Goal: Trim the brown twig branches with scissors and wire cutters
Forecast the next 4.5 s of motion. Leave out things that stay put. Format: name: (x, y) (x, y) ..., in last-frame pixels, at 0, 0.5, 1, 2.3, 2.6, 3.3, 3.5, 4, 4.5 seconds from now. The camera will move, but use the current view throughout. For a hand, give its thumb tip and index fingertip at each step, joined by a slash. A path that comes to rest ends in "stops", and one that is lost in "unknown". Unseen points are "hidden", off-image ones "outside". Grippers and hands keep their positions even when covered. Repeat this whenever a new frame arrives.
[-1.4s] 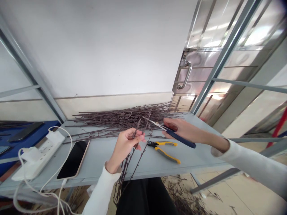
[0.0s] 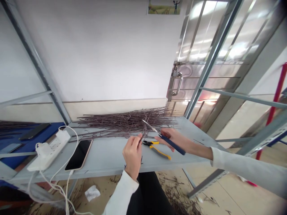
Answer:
dark blue-handled scissors: hidden hidden (162, 148) (172, 156) (190, 149) (183, 149) stops
yellow-handled wire cutters: (156, 148) (156, 148) (156, 148) (156, 148) (156, 148) (155, 147) (161, 147) (169, 137) (169, 142)
brown forked twig branch: (140, 149) (134, 164) (129, 162) (127, 157) (129, 156) (129, 159) (129, 161) (131, 160) (133, 158)
left hand: (140, 139)/(143, 137) (143, 137)/(142, 137) (142, 135)/(141, 135) (134, 131)/(133, 131) (138, 132)/(137, 132) (138, 134)/(137, 136) (137, 133)/(136, 136) (141, 133)/(140, 135) (140, 132)/(140, 133)
right hand: (153, 140)/(167, 140) (156, 140)/(160, 150) (153, 136)/(164, 132) (165, 155)/(174, 154) (189, 151)/(194, 151) (161, 156)/(158, 146) (166, 153)/(163, 148) (167, 143)/(169, 134) (166, 148)/(169, 137)

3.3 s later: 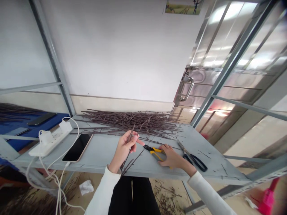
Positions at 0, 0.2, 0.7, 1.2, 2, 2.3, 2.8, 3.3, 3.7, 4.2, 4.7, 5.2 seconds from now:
yellow-handled wire cutters: (155, 152) (162, 153) (171, 143) (171, 148) (159, 139) (162, 142) (158, 138) (158, 134) (181, 134) (163, 149) (155, 156) (156, 154)
left hand: (139, 135)/(137, 137) (138, 134)/(137, 136) (142, 134)/(140, 137) (141, 133)/(141, 134) (143, 137)/(141, 139) (141, 138)/(144, 138) (141, 137)/(146, 140) (143, 136)/(144, 139) (139, 134)/(141, 137) (144, 139)/(142, 136) (143, 140)/(142, 141) (146, 142)/(145, 142)
right hand: (160, 162)/(159, 151) (167, 160)/(163, 154) (168, 150)/(172, 140) (167, 155)/(172, 144) (157, 144)/(160, 140) (165, 147)/(160, 148) (156, 146)/(154, 136) (160, 139)/(163, 130) (173, 139)/(180, 132) unknown

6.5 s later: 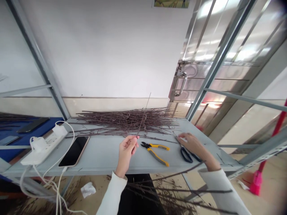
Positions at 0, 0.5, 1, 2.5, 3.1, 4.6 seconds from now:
dark blue-handled scissors: (186, 151) (187, 151) (228, 132) (154, 145) (155, 144) (169, 150)
brown forked twig branch: (152, 188) (143, 168) (145, 168) (144, 187) (140, 174) (131, 182)
left hand: (137, 138)/(138, 138) (136, 136)/(137, 137) (136, 137)/(136, 137) (135, 143)/(138, 144) (139, 148)/(140, 147) (144, 152)/(146, 147)
right hand: (176, 137)/(177, 138) (189, 154)/(194, 154) (208, 134)/(214, 133) (150, 151)/(159, 151) (155, 145)/(165, 141) (156, 150)/(173, 151)

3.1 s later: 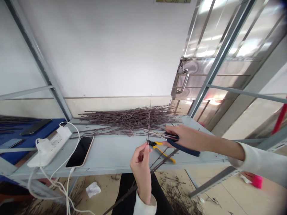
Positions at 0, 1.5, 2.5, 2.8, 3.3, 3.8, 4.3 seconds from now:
dark blue-handled scissors: (171, 140) (186, 147) (203, 144) (229, 132) (201, 147) stops
brown forked twig branch: (151, 172) (142, 180) (158, 188) (157, 183) (159, 191) (157, 188) (156, 183)
left hand: (148, 146)/(148, 145) (153, 150)/(154, 145) (146, 146)/(145, 147) (145, 146)/(145, 146) (146, 146)/(146, 143) (150, 148)/(151, 147) (149, 147)/(149, 146)
right hand: (163, 142)/(174, 138) (166, 147)/(183, 147) (186, 145)/(195, 136) (215, 128)/(231, 135) (199, 137)/(202, 139) (168, 160)/(162, 145) (172, 155)/(170, 150)

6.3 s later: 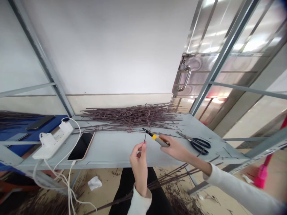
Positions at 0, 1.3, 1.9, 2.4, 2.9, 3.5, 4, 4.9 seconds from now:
yellow-handled wire cutters: (157, 138) (245, 116) (151, 136) (157, 142) stops
brown forked twig branch: (155, 185) (155, 180) (151, 173) (152, 175) (157, 178) (159, 139) (147, 139) (143, 141)
left hand: (146, 144)/(146, 144) (140, 141)/(140, 142) (146, 140)/(146, 141) (147, 137)/(147, 137) (155, 140)/(156, 140) (132, 150)/(137, 146) (140, 161)/(142, 159) (136, 164)/(137, 166)
right hand: (162, 148)/(161, 145) (219, 120)/(218, 115) (153, 142)/(151, 133) (161, 139)/(157, 133) (160, 181)/(153, 171) (169, 125)/(161, 132) (163, 111)/(160, 110) (142, 147)/(139, 145)

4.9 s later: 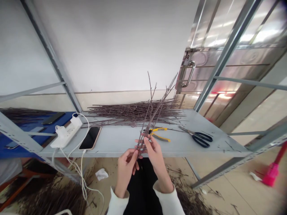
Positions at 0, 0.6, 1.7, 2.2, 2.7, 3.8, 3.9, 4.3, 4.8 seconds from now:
dark blue-handled scissors: (196, 137) (196, 137) (196, 137) (194, 134) (200, 136) (153, 134) (154, 136) (149, 140) (145, 139)
yellow-handled wire cutters: (157, 133) (157, 133) (197, 121) (197, 124) stops
brown forked twig branch: (146, 131) (133, 138) (131, 138) (133, 141) (134, 142) (144, 134) (144, 136) (139, 145) (137, 144)
left hand: (139, 150)/(140, 154) (132, 149)/(131, 150) (125, 159)/(123, 161) (124, 164)/(123, 167) (128, 159)/(126, 159) (133, 148)/(132, 151) (132, 149)/(131, 151) (127, 154)/(126, 158) (125, 143)/(126, 150)
right hand: (144, 136)/(142, 136) (141, 137)/(136, 136) (199, 122)/(201, 121) (196, 134)/(198, 134) (203, 139)/(207, 137) (140, 134)/(144, 134) (142, 134)/(145, 136) (139, 138)/(142, 142) (135, 141)/(140, 143)

